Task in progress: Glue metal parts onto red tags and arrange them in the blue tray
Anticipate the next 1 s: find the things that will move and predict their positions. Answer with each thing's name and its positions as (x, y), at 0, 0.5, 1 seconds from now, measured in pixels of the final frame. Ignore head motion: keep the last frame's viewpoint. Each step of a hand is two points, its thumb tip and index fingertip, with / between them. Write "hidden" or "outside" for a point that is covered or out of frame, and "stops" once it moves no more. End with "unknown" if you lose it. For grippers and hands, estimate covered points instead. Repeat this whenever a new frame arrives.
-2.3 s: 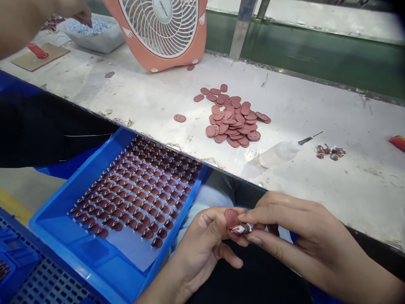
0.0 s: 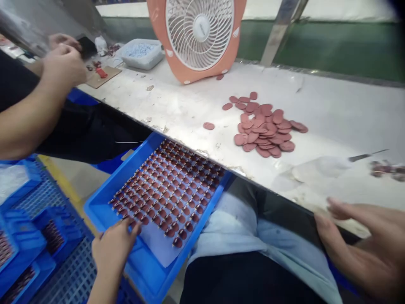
glue bottle with needle tip: (321, 169) (329, 173) (330, 204)
left hand: (138, 223)/(136, 223) (245, 145)/(241, 135) (260, 186)/(271, 191)

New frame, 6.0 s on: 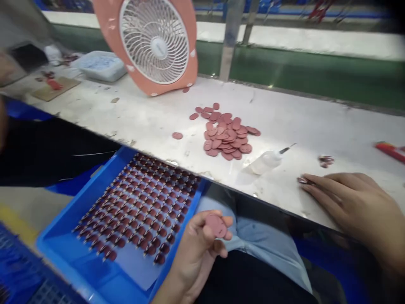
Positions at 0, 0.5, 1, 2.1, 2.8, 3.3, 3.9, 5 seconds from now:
red oval tag: (216, 225) (224, 239) (231, 251) (229, 245) (230, 252) (227, 247) (222, 240) (190, 221)
small metal clasp: (302, 180) (292, 231) (247, 247) (237, 258) (238, 274) (233, 266) (228, 248) (179, 226)
left hand: (211, 229)/(216, 215) (219, 238)/(229, 231) (224, 247)/(235, 251) (226, 242)/(233, 250) (227, 255)/(233, 257) (224, 245)/(232, 249) (213, 234)/(228, 237) (179, 228)/(178, 226)
right hand: (307, 188)/(301, 178) (298, 235)/(285, 222) (254, 258)/(241, 249) (251, 262)/(245, 276) (252, 273)/(229, 268) (247, 265)/(235, 271) (241, 263)/(224, 234) (217, 267)/(207, 267)

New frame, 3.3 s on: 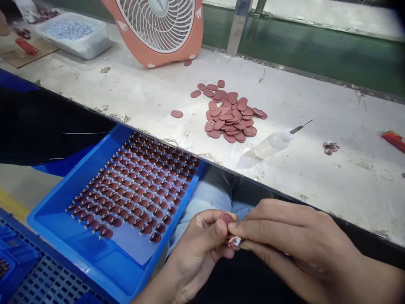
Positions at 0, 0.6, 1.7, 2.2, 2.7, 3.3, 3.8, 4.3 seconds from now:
glue bottle with needle tip: (273, 144) (273, 144) (273, 144) (273, 144) (273, 144) (273, 146) (306, 154) (285, 200)
red oval tag: (227, 224) (222, 218) (188, 199) (115, 234) (121, 229) hidden hidden hidden
small metal clasp: (234, 241) (228, 225) (177, 204) (108, 235) (115, 228) hidden hidden hidden
left hand: (226, 222)/(232, 226) (213, 211)/(228, 215) (178, 206)/(176, 204) (115, 236)/(118, 236) (118, 230)/(120, 230) (207, 124)/(208, 121) (211, 128)/(207, 132) (248, 215)/(251, 239)
right hand: (248, 240)/(237, 245) (243, 239)/(227, 210) (216, 242)/(205, 242) unknown

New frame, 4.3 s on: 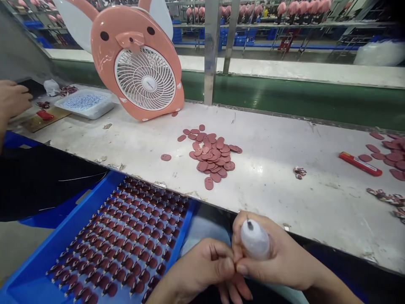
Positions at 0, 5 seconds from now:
glue bottle with needle tip: (255, 240) (250, 184)
left hand: (229, 258)/(242, 285) (201, 255)/(214, 244)

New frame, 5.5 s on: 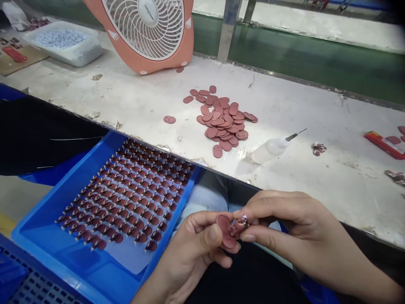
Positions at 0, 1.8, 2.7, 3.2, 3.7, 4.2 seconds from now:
red oval tag: (225, 231) (232, 240) (233, 242) (226, 239) (213, 232) (209, 202)
small metal clasp: (239, 224) (247, 261) (248, 264) (238, 260) (221, 238) (207, 216)
left hand: (222, 226)/(231, 230) (237, 247)/(237, 230) (237, 250)/(240, 237) (229, 246)/(237, 237) (205, 232)/(223, 229) (196, 224)/(199, 211)
right hand: (241, 233)/(233, 226) (256, 281)/(228, 248) (261, 267)/(244, 256) (250, 264)/(234, 259) (233, 248)/(219, 231) (219, 219)/(212, 214)

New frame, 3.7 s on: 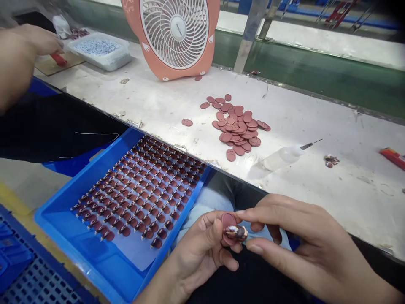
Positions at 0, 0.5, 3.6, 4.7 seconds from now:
glue bottle with needle tip: (283, 158) (283, 158) (283, 158) (263, 212)
red oval tag: (229, 226) (226, 198) hidden hidden
small metal clasp: (237, 232) (224, 211) hidden hidden
left hand: (222, 224)/(237, 226) (214, 217)/(213, 208) (199, 128)/(208, 121) (243, 241)/(241, 216)
right hand: (251, 240)/(239, 223) (235, 216)/(229, 209) (310, 171)/(311, 160) (236, 219)/(246, 207)

